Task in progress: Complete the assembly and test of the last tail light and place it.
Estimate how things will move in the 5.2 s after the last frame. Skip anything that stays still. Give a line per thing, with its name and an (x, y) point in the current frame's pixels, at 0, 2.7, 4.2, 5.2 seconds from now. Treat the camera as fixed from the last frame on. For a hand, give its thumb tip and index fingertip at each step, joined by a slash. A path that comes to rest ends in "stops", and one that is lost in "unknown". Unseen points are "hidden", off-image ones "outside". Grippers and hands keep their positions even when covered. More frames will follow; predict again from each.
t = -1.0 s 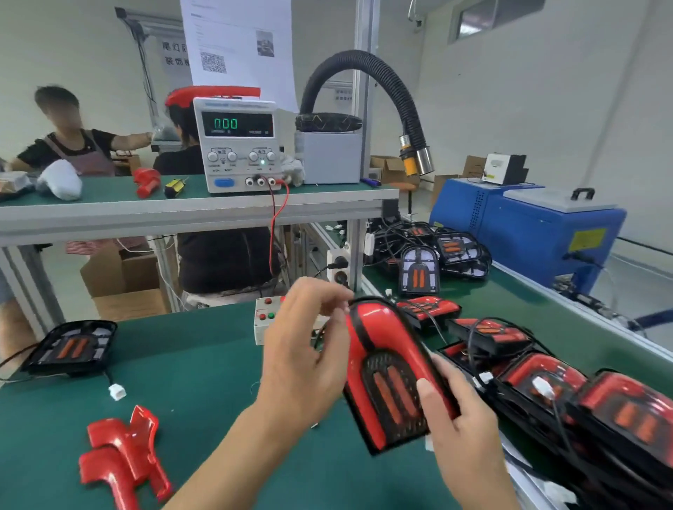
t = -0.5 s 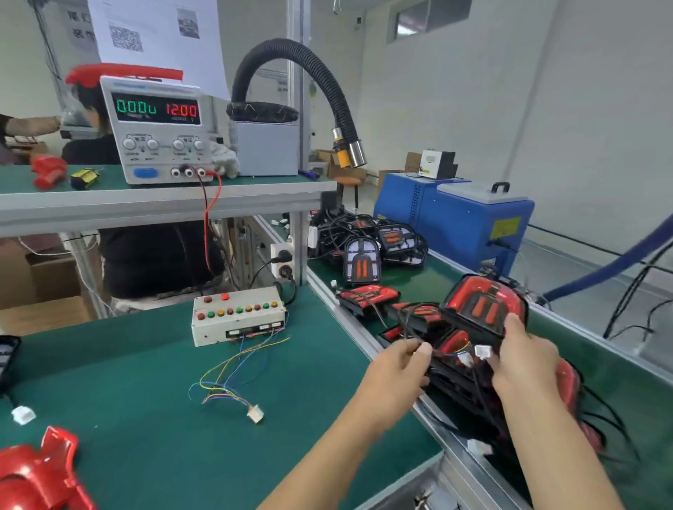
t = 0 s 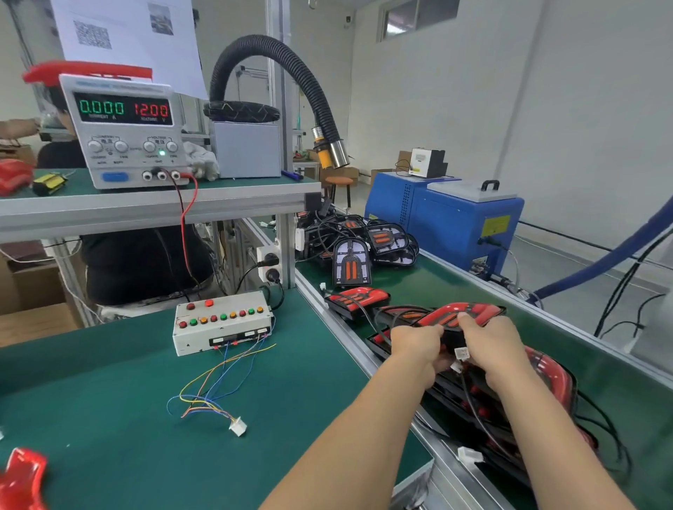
red and black tail light: (461, 319) hidden hidden (362, 319)
arched tail light with black cable: hidden hidden outside (33, 411)
curved red lens cover: (25, 475) (25, 475) (122, 476) (178, 357)

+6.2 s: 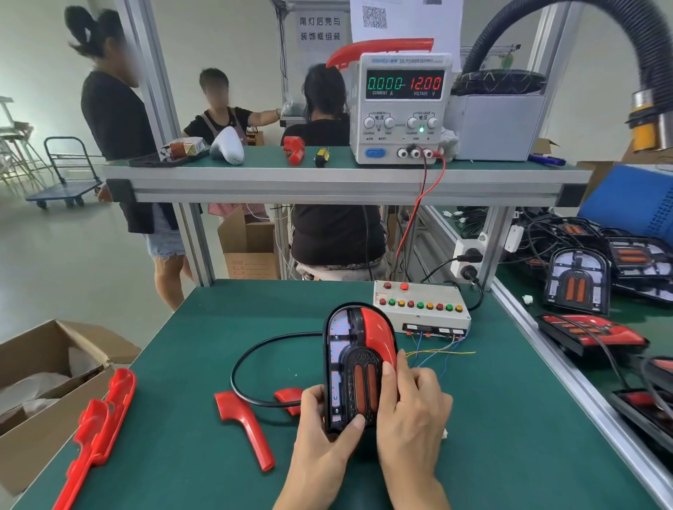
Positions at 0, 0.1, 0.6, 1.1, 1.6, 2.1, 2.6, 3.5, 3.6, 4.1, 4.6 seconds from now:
arched tail light with black cable: (360, 368) (359, 370) (360, 365) (361, 367) (350, 387) stops
curved red lens cover: (381, 339) (380, 341) (382, 352) (383, 353) (368, 363) (368, 367) (367, 365) (369, 364) stops
left hand: (366, 427)/(341, 393) (366, 429)/(341, 394) (361, 421)/(343, 395) (363, 425)/(346, 394) (364, 305)/(343, 304) (362, 344)/(354, 337) (358, 343)/(358, 322) (360, 335)/(357, 337) (360, 336)/(357, 338) (364, 325)/(360, 336) (357, 326)/(357, 331)
right hand: (388, 367)/(395, 354) (386, 369)/(395, 355) (393, 361)/(394, 337) (388, 390)/(382, 370) (375, 410)/(380, 378) (375, 408)/(380, 379) (378, 401)/(379, 378) (377, 399)/(384, 373) (377, 401)/(379, 375) (383, 404)/(381, 375) (382, 404)/(379, 379)

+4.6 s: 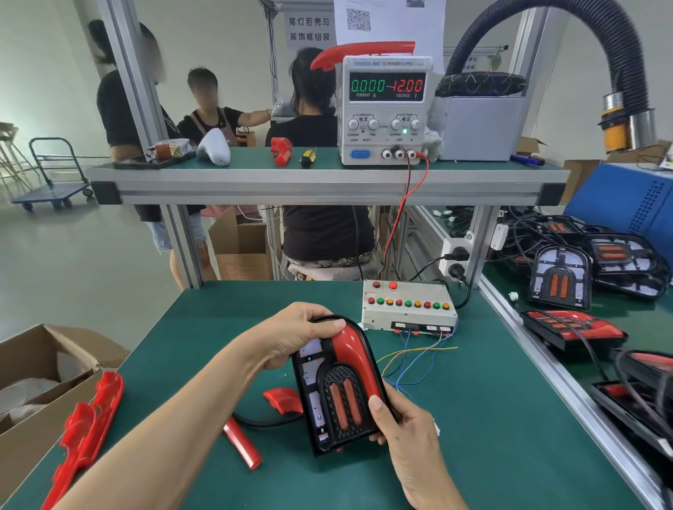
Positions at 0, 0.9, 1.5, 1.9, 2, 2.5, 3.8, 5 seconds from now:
arched tail light with black cable: (341, 385) (352, 370) (359, 364) (360, 364) (360, 366) (354, 368) (351, 372) (381, 351)
curved red lens cover: (361, 362) (373, 352) (376, 347) (377, 347) (376, 348) (373, 351) (371, 356) (398, 330)
curved red lens cover: (71, 450) (71, 450) (71, 450) (127, 400) (132, 398) (136, 387) (323, 345) (347, 347)
left hand: (344, 325)/(344, 330) (308, 289)/(314, 290) (33, 431)/(28, 434) (143, 429)/(135, 421) (147, 424)/(136, 416) (116, 420)/(127, 398) (328, 351)/(313, 361) (375, 362)/(365, 352)
right hand: (368, 401)/(365, 376) (377, 400)/(374, 380) (382, 396)/(383, 381) (383, 396)/(384, 382) (384, 396)/(382, 382) (380, 395)/(377, 382) (377, 394)/(372, 382) (368, 397)/(365, 397)

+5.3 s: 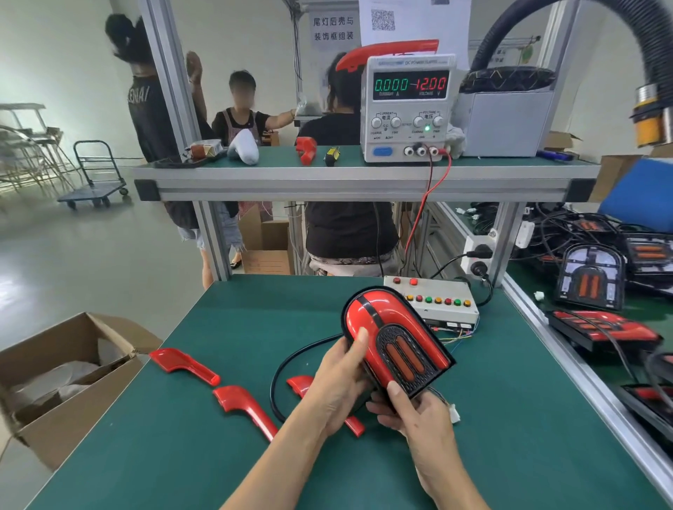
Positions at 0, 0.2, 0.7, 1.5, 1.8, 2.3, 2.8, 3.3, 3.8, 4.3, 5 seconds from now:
arched tail light with black cable: (395, 344) (393, 344) (391, 345) (387, 348) (386, 348) (387, 345) (390, 347) (395, 346) (378, 351) (478, 434) (532, 428)
curved red lens cover: (412, 324) (410, 323) (408, 324) (406, 329) (405, 329) (405, 326) (408, 327) (410, 326) (394, 330) (508, 416) (554, 416)
curved red lens cover: (364, 340) (363, 341) (362, 343) (359, 351) (358, 351) (358, 347) (360, 348) (362, 346) (347, 352) (440, 404) (493, 407)
left hand: (371, 330)/(380, 335) (359, 321)/(378, 332) (356, 323)/(373, 332) (356, 316)/(366, 318) (356, 318)/(366, 317) (363, 333)/(367, 329) (367, 334)/(367, 329) (354, 324)/(372, 331) (331, 311)/(355, 322) (411, 338)/(413, 369) (327, 354)/(328, 359)
right hand: (386, 389)/(382, 384) (386, 390)/(381, 383) (384, 389)/(379, 384) (381, 396)/(374, 392) (380, 396)/(374, 388) (381, 385)/(380, 385) (389, 391)/(384, 389) (386, 392)/(383, 387) (394, 381)/(378, 400) (501, 439)/(488, 435) (550, 424)/(536, 449)

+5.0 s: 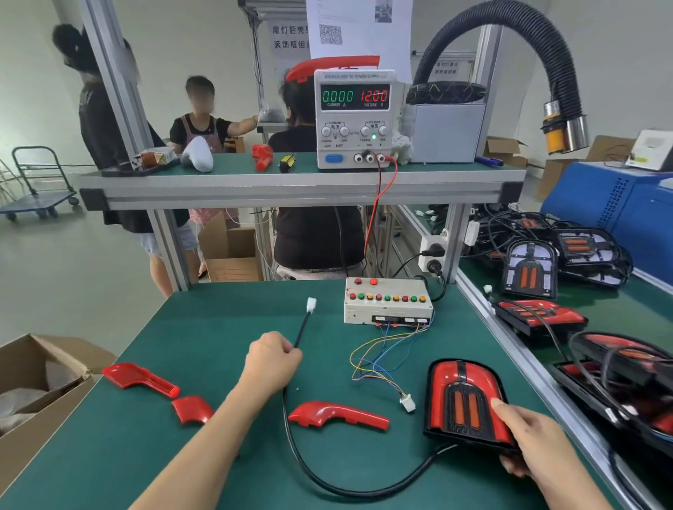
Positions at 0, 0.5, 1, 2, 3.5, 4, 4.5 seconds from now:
curved red lens cover: (336, 413) (336, 413) (343, 419) (282, 382) stops
white test connector with colored wires: (408, 403) (408, 403) (408, 403) hidden (369, 363) stops
left hand: (288, 356)/(289, 361) (404, 379)/(383, 353) (335, 426)/(351, 403) (404, 392)/(389, 398) (373, 360)/(376, 363) (382, 355)/(371, 373) (372, 361)/(382, 370)
right hand: (491, 402)/(480, 426) (445, 348)/(433, 357) (458, 342)/(443, 335) (455, 330)/(430, 337) (382, 373)/(378, 401) (379, 377)/(392, 405) (383, 374)/(385, 403)

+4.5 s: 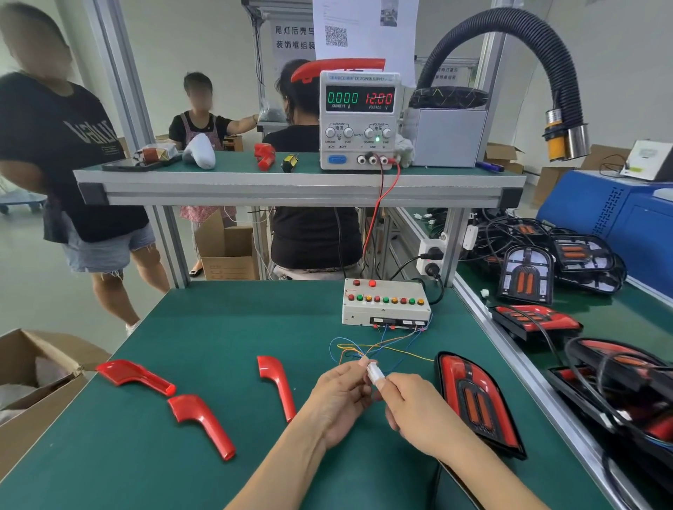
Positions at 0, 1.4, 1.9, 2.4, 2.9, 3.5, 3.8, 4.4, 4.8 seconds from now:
arched tail light with black cable: (480, 403) (480, 403) (480, 403) (480, 403) (480, 403) (480, 403) (478, 397) (459, 370) (465, 364)
curved red lens cover: (497, 397) (497, 397) (497, 397) (497, 397) (497, 397) (496, 398) (495, 398) (478, 376) (481, 373)
curved red lens cover: (451, 386) (451, 386) (451, 386) (451, 386) (451, 386) (451, 386) (449, 390) (430, 370) (433, 365)
white test connector with colored wires: (370, 365) (370, 365) (368, 367) (364, 372) (364, 374) (361, 366) (342, 353) (317, 361) hidden
left hand: (371, 362)/(381, 371) (372, 367)/(382, 371) (373, 369)/(377, 381) (372, 371)/(375, 395) (364, 368)/(376, 389) (356, 358)/(370, 361) (324, 354)/(331, 374) (348, 312)/(356, 298) (349, 315)/(358, 291)
right hand: (382, 376)/(383, 405) (379, 376)/(375, 403) (373, 372)/(366, 401) (371, 382)/(360, 406) (360, 378)/(359, 415) (438, 357)/(450, 393) (504, 396)/(518, 436) (483, 387)/(463, 406) (492, 386)/(473, 397)

